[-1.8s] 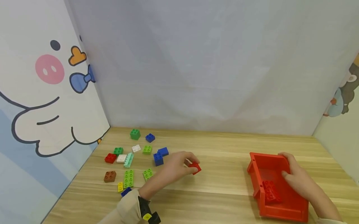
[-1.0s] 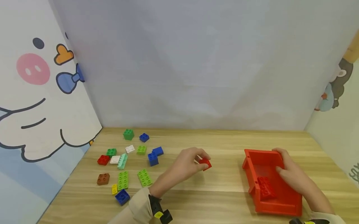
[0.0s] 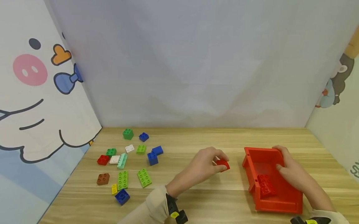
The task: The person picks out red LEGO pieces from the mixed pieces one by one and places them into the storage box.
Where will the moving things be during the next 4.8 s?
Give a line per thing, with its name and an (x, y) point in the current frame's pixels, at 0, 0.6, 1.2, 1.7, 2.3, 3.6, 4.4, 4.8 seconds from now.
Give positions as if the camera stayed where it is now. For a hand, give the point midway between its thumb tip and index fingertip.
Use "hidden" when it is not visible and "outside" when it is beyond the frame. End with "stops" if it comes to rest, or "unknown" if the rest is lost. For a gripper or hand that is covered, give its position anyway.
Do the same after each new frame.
small red LEGO brick: (223, 164) (233, 165) (241, 167) (247, 167) (258, 167) (271, 174) hidden hidden
left hand: (223, 162) (232, 164) (240, 164) (247, 165) (258, 165) (270, 172) (270, 181) (270, 186)

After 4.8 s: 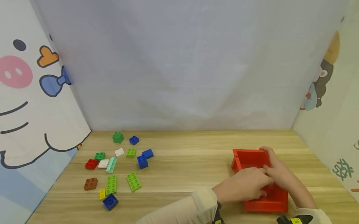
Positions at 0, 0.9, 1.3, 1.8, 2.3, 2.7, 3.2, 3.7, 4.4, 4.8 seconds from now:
left hand: (258, 187) (257, 182) (244, 180) (238, 186) (222, 190) (200, 182) (183, 179) (175, 178) (162, 172) (152, 169)

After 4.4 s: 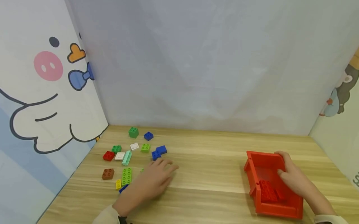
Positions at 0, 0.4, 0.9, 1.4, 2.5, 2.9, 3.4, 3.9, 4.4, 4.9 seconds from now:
left hand: (174, 168) (165, 164) (154, 163) (143, 160) (130, 155) (128, 153) (124, 153) (120, 152) (118, 151) (113, 150)

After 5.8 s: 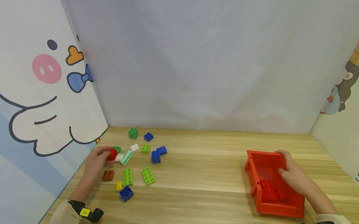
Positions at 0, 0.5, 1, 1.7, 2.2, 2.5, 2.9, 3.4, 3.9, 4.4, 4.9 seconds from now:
small red LEGO brick: (112, 154) (114, 152) (115, 153) (120, 152) (129, 152) (134, 153) (138, 153) (145, 156) (156, 155) (163, 155) (169, 157)
left hand: (113, 146) (112, 144) (115, 145) (122, 145) (130, 146) (136, 148) (140, 148) (146, 151) (157, 151) (165, 152) (172, 154)

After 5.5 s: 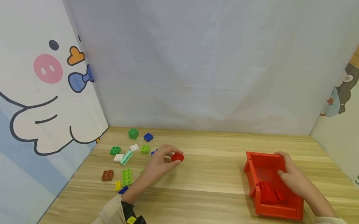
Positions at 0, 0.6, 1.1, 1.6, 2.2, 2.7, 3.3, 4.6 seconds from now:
small red LEGO brick: (178, 158) (187, 159) (197, 162) (206, 166) (215, 171) (223, 175) (238, 180) (270, 189)
left hand: (180, 155) (189, 156) (198, 160) (207, 165) (216, 171) (223, 173) (237, 179) (269, 189)

